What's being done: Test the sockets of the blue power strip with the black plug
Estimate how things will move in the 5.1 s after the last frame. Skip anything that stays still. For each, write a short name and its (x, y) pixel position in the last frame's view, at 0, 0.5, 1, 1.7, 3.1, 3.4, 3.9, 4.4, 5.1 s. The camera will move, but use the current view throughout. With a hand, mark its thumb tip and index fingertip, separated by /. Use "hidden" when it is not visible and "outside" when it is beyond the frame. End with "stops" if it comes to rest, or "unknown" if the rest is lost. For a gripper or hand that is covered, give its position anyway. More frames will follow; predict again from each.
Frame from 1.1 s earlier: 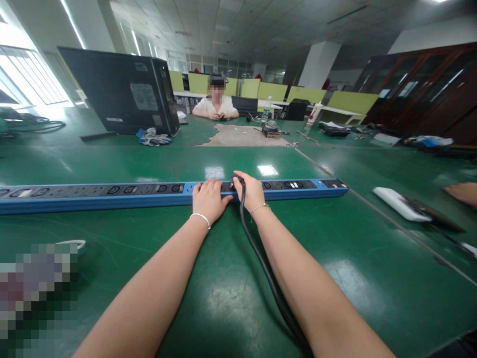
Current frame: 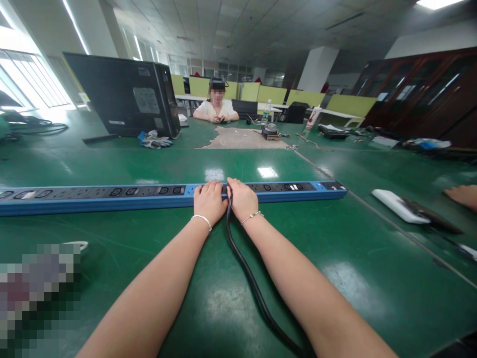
black plug with cable: (229, 189) (231, 190) (233, 187) (225, 170) (190, 188) (190, 188) (167, 176) (140, 184) (144, 187)
left hand: (227, 195)/(223, 186) (231, 195)/(233, 178) (231, 188)/(236, 181) (224, 173)/(221, 163) (194, 192)/(194, 183) (196, 192)/(193, 183) (170, 179)/(165, 169) (144, 187)/(140, 177) (146, 190)/(145, 180)
right hand: (229, 187)/(228, 179) (237, 197)/(231, 181) (242, 201)/(236, 184) stops

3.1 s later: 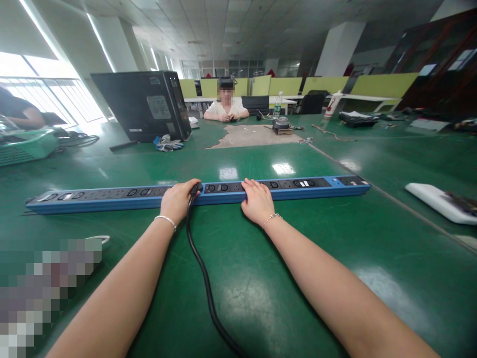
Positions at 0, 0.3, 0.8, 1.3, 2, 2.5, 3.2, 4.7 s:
black plug with cable: (197, 188) (197, 188) (175, 176) (152, 185) (156, 188) (157, 188) (157, 187) (194, 184)
left hand: (200, 191)/(200, 183) (202, 191)/(200, 183) (177, 180)/(172, 171) (155, 187)/(153, 178) (158, 191)/(157, 182) unknown

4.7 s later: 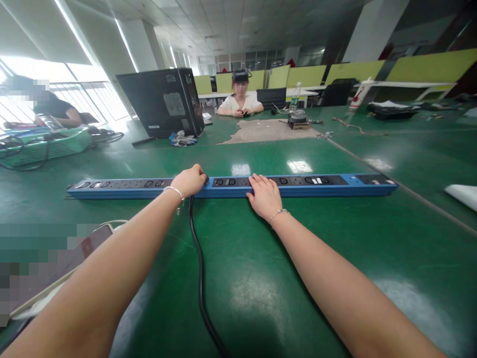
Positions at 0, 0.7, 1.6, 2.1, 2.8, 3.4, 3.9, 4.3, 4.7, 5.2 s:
black plug with cable: (203, 178) (205, 181) (228, 173) (242, 178) (245, 180) (244, 182) (243, 180) (244, 179) (245, 181) (299, 151)
left hand: (204, 176)/(202, 177) (209, 179)/(206, 178) (227, 168)/(224, 169) (242, 174)/(238, 174) (247, 175)/(241, 169) (247, 178)/(243, 174) (247, 175)/(243, 178) (238, 191)/(233, 176) stops
right hand: (248, 193)/(248, 178) (255, 193)/(260, 176) (255, 193)/(262, 177) (255, 194)/(261, 177) (255, 194)/(261, 177) (255, 194)/(261, 177) (261, 192)/(260, 178) (239, 175)/(245, 175) (242, 177)/(245, 177) (296, 149)/(294, 148)

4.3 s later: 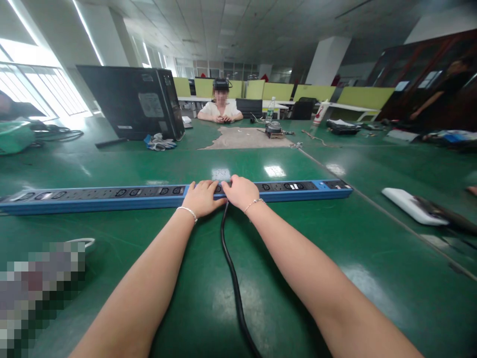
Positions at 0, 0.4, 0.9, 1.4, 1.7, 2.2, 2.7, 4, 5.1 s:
black plug with cable: (230, 186) (231, 187) (280, 160) (283, 182) (281, 183) (280, 188) (288, 169) (313, 184) (342, 158)
right hand: (225, 183)/(231, 182) (228, 184)/(231, 184) (278, 159)/(275, 157) (282, 179)/(282, 179) (279, 179)/(280, 180) (278, 186)/(275, 179) (288, 166)/(290, 166) (310, 179)/(312, 180) (341, 154)/(342, 156)

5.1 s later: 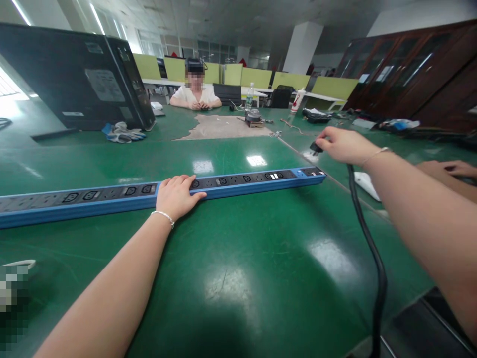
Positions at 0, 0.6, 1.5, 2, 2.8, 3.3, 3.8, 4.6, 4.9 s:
black plug with cable: (317, 146) (304, 167) (307, 162) (297, 166) (294, 172) (291, 172) (291, 172) (261, 171) (261, 173)
right hand: (317, 142)/(318, 144) (301, 167)/(302, 168) (306, 160)/(306, 162) (295, 163)/(294, 166) (291, 167)/(292, 169) (289, 169)/(290, 171) (292, 167)/(292, 169) (262, 166)/(260, 169) (260, 167)/(260, 170)

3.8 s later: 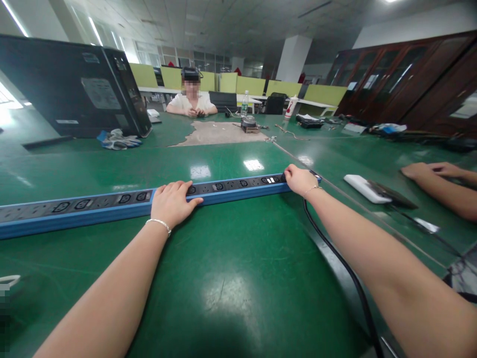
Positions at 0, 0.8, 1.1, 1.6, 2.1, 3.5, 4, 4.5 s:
black plug with cable: (287, 176) (258, 176) (258, 178) (256, 183) (260, 162) (206, 189) (207, 188) (199, 159)
left hand: (202, 197)/(192, 184) (202, 198)/(192, 184) (202, 198)/(192, 184) (201, 198)/(191, 184) (202, 198)/(186, 185) (198, 198)/(186, 184) (180, 204)/(164, 189) (179, 206)/(163, 186)
right hand: (288, 171)/(288, 173) (258, 170)/(257, 173) (257, 172)/(257, 174) (254, 177)/(253, 176) (260, 158)/(261, 160) (201, 186)/(201, 182) (205, 187)/(205, 184) (197, 150)/(201, 157)

